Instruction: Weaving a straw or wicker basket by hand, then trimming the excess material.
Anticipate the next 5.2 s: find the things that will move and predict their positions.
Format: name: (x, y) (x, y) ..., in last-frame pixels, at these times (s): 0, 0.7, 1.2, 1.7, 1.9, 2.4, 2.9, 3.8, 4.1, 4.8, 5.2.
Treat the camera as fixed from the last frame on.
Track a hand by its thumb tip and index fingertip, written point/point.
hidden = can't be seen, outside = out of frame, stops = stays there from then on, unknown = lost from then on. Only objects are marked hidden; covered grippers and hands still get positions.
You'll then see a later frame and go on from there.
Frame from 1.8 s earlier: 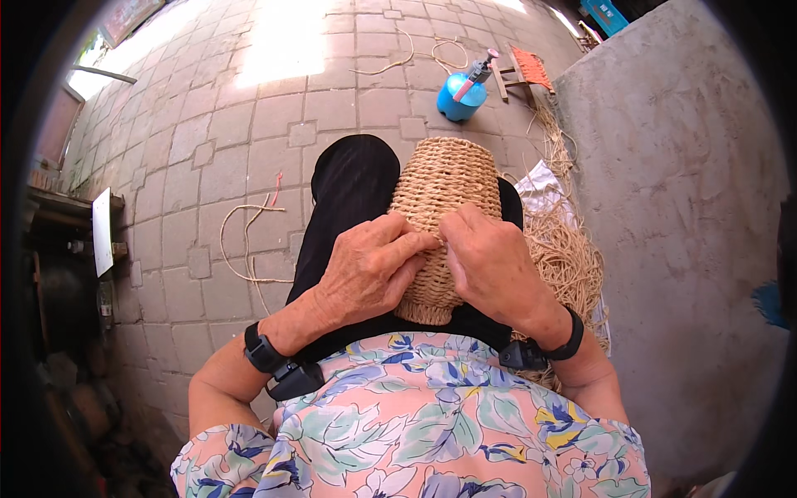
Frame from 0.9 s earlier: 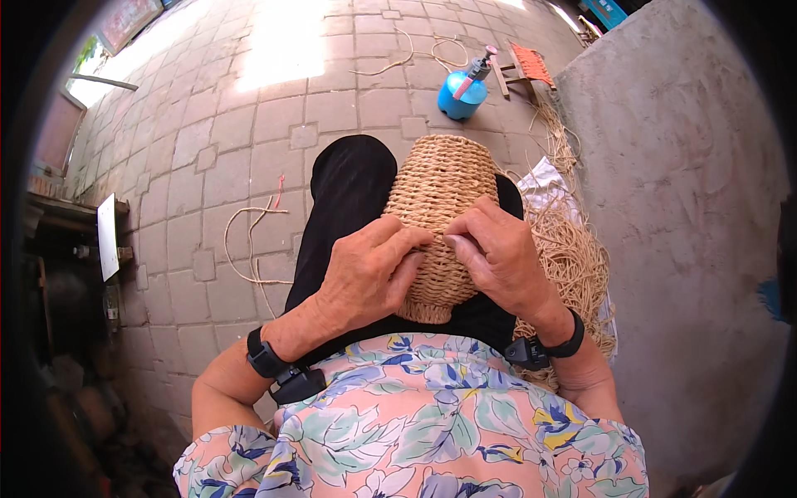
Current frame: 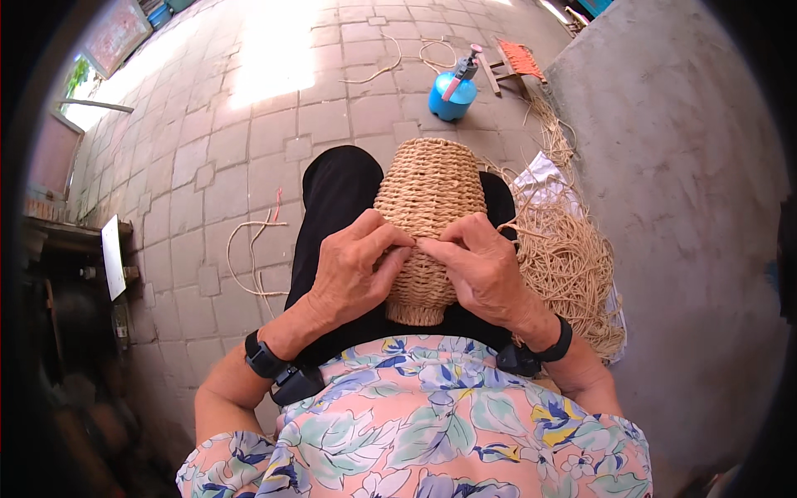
woven straw vase-shaped basket: (430, 228) (437, 229) (438, 227) (436, 228) (437, 227) (437, 226) (440, 225) (446, 225) (445, 225) (444, 222) (437, 223)
left hand: (403, 249)/(408, 238) (405, 234)/(411, 224) (413, 256)/(434, 240) (403, 248)/(416, 229) (388, 235)/(388, 220) (408, 249)/(415, 241) (416, 257)/(433, 241) (422, 248)/(443, 240) (407, 244)/(423, 226) (415, 255)/(444, 243) (419, 256)/(445, 246)
right hand: (454, 256)/(432, 238) (498, 276)/(500, 268) (482, 269)/(493, 258) (473, 263)/(480, 260) (473, 267)/(480, 261) (469, 264)/(479, 258) (469, 259)/(476, 249) (459, 243)/(472, 243) (461, 242)/(473, 243) (464, 251)/(473, 241) (455, 241)/(465, 233)

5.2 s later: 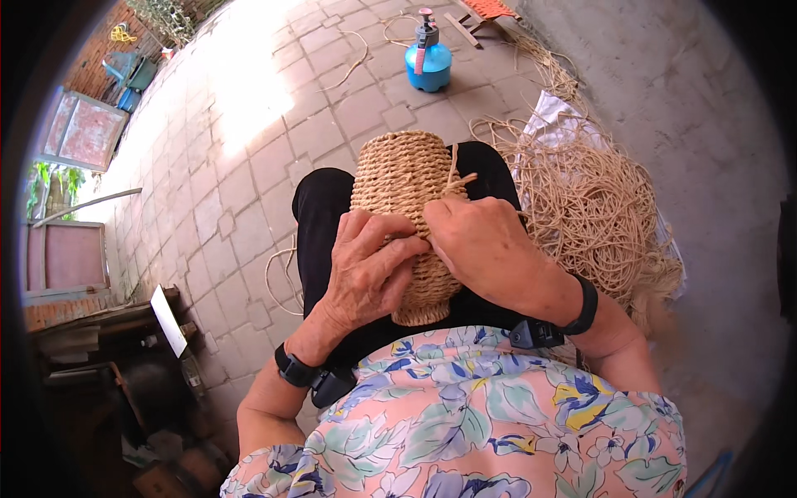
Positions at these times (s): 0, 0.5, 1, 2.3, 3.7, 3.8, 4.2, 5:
woven straw vase-shaped basket: (408, 224) (412, 226) (412, 227) (412, 227) (412, 229) (414, 227) (409, 228) (403, 252)
left hand: (401, 262)/(421, 248) (396, 258)/(420, 246) (399, 261)/(418, 246) (401, 258)/(418, 243) (397, 315)/(383, 300) (396, 313)/(386, 302) (393, 323)/(387, 313) (367, 325)/(381, 294)
right hand: (435, 236)/(443, 224) (454, 240)/(459, 226) (443, 242)/(450, 234) (455, 251)/(449, 246) (443, 131)/(450, 132) (409, 122)/(416, 119) (400, 139)/(402, 137) (445, 156)/(448, 156)

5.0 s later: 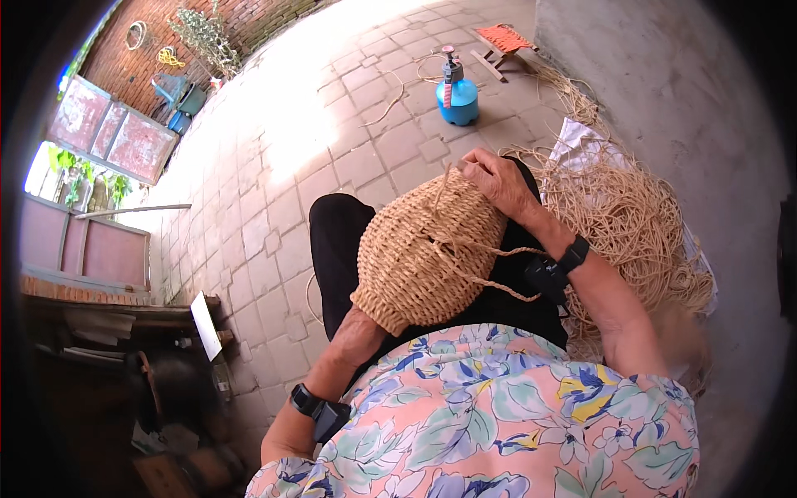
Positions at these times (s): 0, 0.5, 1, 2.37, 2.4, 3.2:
left hand: (393, 320)/(407, 291) (396, 301)/(406, 282) unknown
right hand: (460, 164)/(466, 167) (456, 167)/(462, 171) (459, 168)/(461, 172) (451, 166)/(456, 174) (451, 166)/(456, 175) (471, 278)/(466, 263)

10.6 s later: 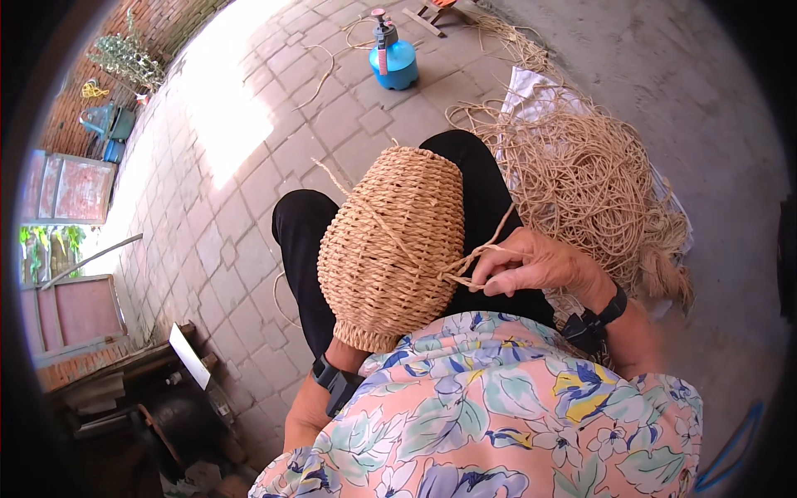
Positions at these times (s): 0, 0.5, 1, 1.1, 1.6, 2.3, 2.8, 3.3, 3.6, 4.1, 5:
woven straw vase-shaped basket: (392, 249) (390, 255) (384, 258) (384, 253) (390, 218) (389, 228) stops
right hand: (495, 291)/(488, 292) (463, 278)/(464, 269) (458, 262)/(461, 260) (457, 258)/(461, 260) (449, 221)/(455, 210) (487, 197)/(498, 202) (507, 193)/(516, 199) (454, 209)/(454, 197) (442, 194)/(434, 183) (462, 191)/(471, 186) (418, 207)/(416, 203)

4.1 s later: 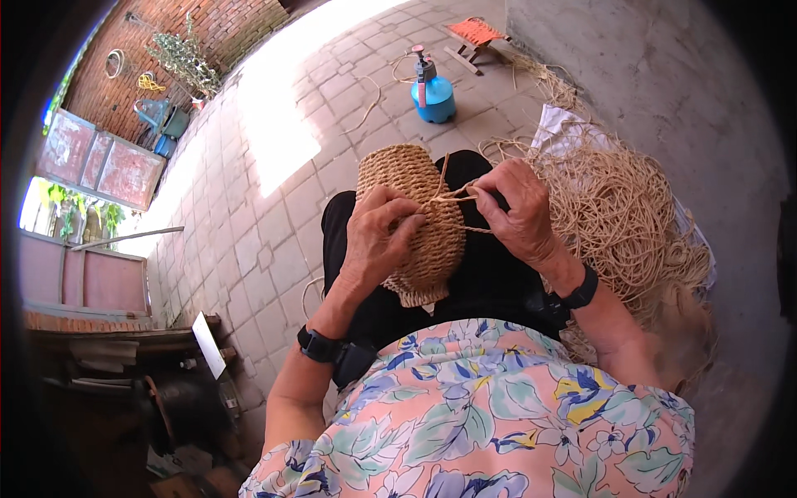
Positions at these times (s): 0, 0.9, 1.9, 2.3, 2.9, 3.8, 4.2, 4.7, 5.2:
left hand: (416, 220)/(413, 210) (422, 214)/(422, 204) (420, 205)/(421, 209) (413, 198)/(417, 201) (411, 209)/(410, 212) (408, 229)/(406, 220) (409, 225)/(410, 212) (417, 231)/(420, 205) (426, 223)/(425, 215)
right hand: (470, 194)/(475, 189) (429, 202)/(429, 200) (446, 229)/(456, 226) (446, 241)/(450, 235) (446, 238)/(449, 232) (445, 202)/(451, 200) (450, 228)/(453, 218) (440, 212)/(440, 209) (462, 231)/(478, 229)

